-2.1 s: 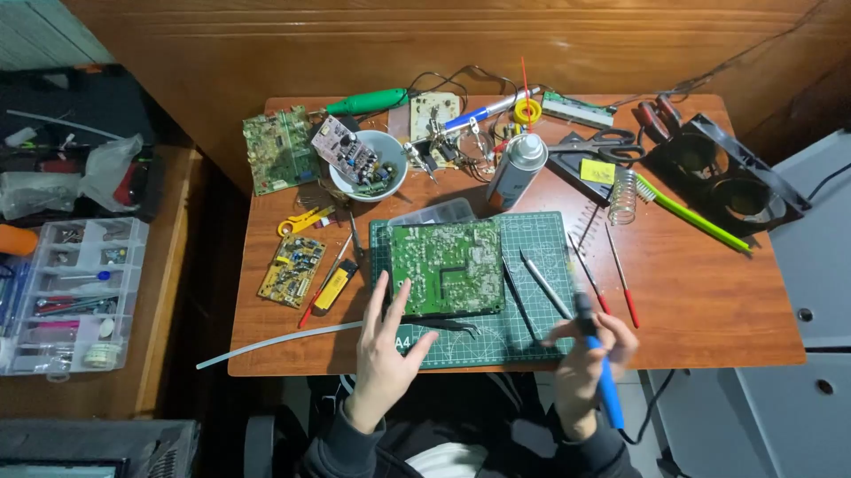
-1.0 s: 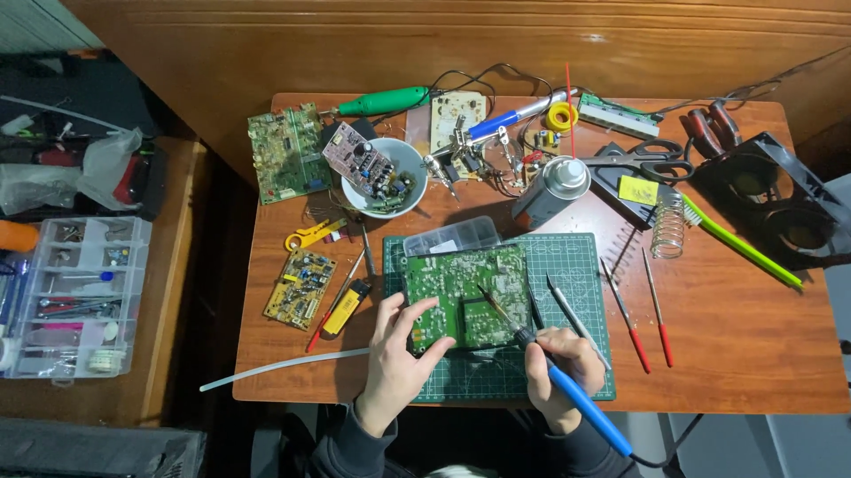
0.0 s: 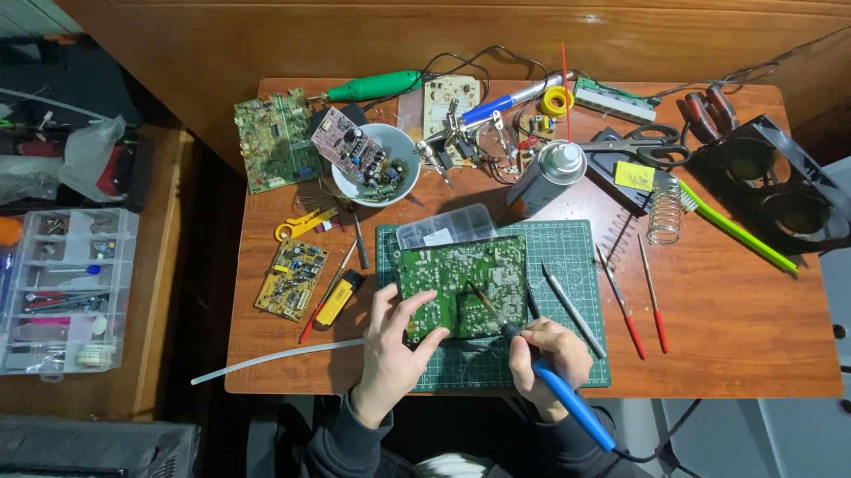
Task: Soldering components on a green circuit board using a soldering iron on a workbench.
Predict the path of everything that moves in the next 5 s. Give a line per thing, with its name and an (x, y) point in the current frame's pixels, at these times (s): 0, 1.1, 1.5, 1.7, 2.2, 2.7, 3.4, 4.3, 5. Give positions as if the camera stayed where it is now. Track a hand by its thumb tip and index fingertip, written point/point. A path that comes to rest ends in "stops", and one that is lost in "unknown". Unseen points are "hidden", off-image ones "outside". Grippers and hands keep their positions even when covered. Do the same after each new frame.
blue-handled soldering iron: (540, 366) (541, 365) (539, 363) (547, 367) (562, 368) (550, 370) stops
left hand: (443, 331)/(433, 297) (442, 331)/(434, 299) (442, 331)/(433, 299) (442, 332)/(432, 299) (443, 334)/(434, 314) stops
right hand: (519, 336)/(527, 344) (520, 336)/(527, 342) (517, 335)/(525, 340) (527, 338)/(532, 343) (541, 353)/(541, 340) (532, 340)/(536, 346) (530, 335)/(536, 347) (527, 341)/(530, 345) (532, 343)/(536, 352)

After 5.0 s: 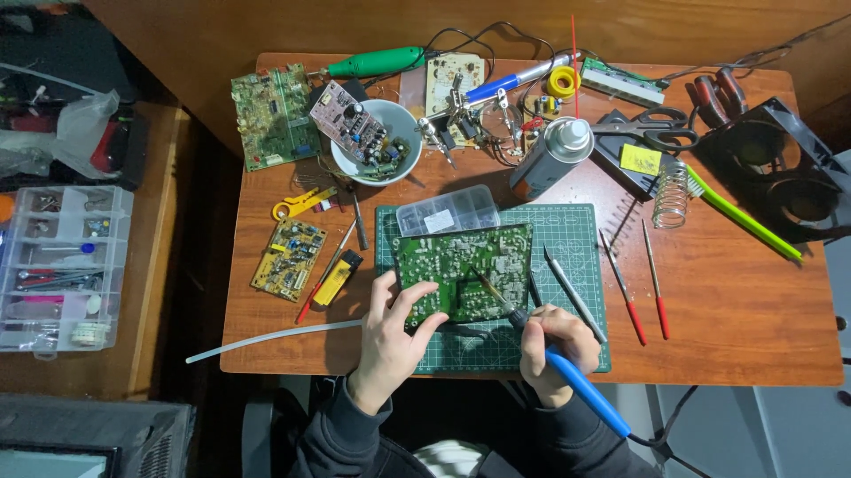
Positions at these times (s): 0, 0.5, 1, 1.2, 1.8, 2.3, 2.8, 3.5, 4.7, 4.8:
blue-handled soldering iron: (551, 353) (552, 357) (548, 358) (544, 356) (549, 337) (547, 360) (531, 362) (556, 357) (551, 346) (553, 347)
right hand: (532, 325)/(536, 333) (536, 324)/(538, 336) (529, 325)/(532, 331) (526, 321)/(529, 332) (518, 318)/(536, 309) (532, 329)/(534, 337) (508, 333)/(513, 335) (539, 326)/(539, 324) (523, 316)/(530, 318) (528, 319)/(534, 318)

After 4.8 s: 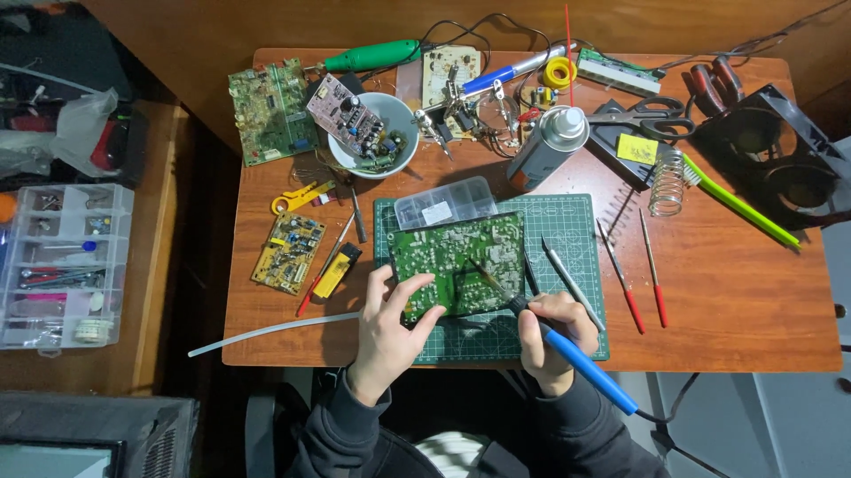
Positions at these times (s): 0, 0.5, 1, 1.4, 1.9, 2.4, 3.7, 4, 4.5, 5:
blue-handled soldering iron: (551, 335) (553, 339) (543, 347) stops
right hand: (525, 307)/(531, 307) (524, 309)/(529, 310) (514, 322)/(520, 319) (508, 320)/(516, 318) (513, 320)/(518, 318) (509, 320)/(514, 320) (515, 317)/(518, 316) (520, 320)/(523, 317) stops

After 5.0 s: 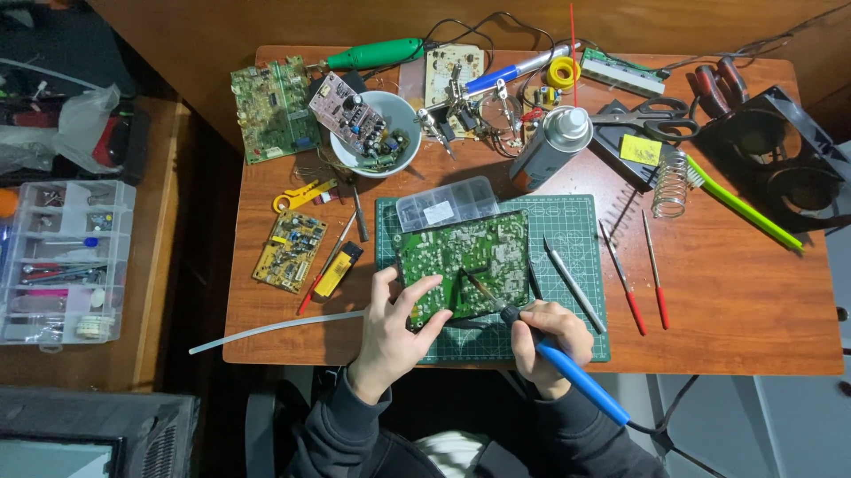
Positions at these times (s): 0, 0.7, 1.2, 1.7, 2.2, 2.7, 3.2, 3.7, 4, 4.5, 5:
right hand: (519, 320)/(525, 322) (519, 320)/(526, 319) (525, 321)/(531, 320) (530, 324)/(536, 323) (530, 322)/(537, 327) (526, 323)/(532, 324) (524, 324)/(530, 323) (524, 324)/(528, 323) (523, 325)/(528, 325) (522, 326)/(525, 325) (540, 325)/(543, 322)

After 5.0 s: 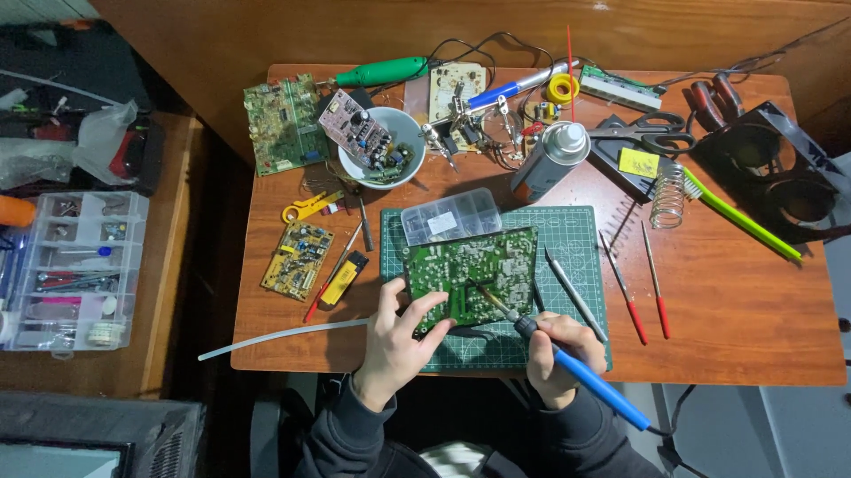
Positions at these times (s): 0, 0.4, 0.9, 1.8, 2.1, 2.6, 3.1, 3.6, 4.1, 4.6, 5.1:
right hand: (541, 333)/(545, 330) (533, 326)/(540, 323) (545, 327)/(549, 330) (529, 331)/(534, 328) (520, 320)/(526, 327) (517, 321)/(521, 330) (519, 323)/(523, 330) (524, 320)/(529, 329) (533, 318)/(537, 327) stops

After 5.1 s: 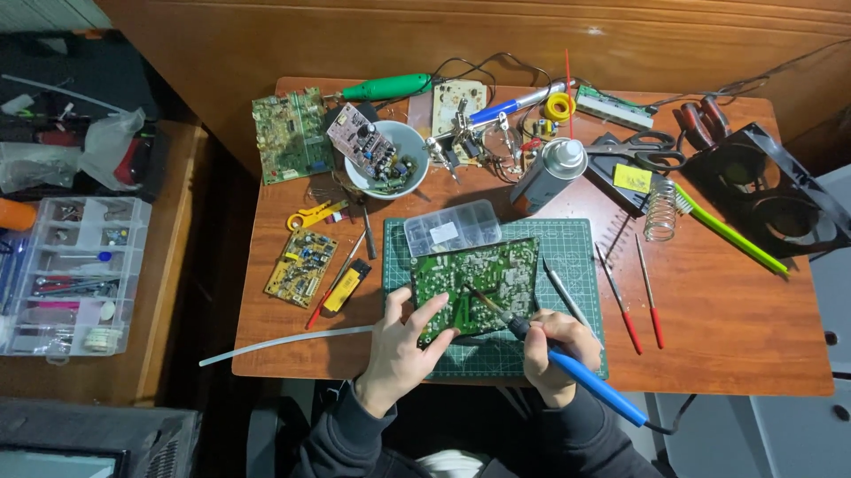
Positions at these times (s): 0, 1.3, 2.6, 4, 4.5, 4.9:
blue-handled soldering iron: (556, 357) (550, 353) (538, 356) (554, 357) (555, 354) (559, 349)
right hand: (535, 327)/(540, 336) (528, 323)/(533, 331) (513, 327)/(519, 332) (533, 332)/(537, 328) (534, 326)/(537, 328) (542, 322)/(544, 330)

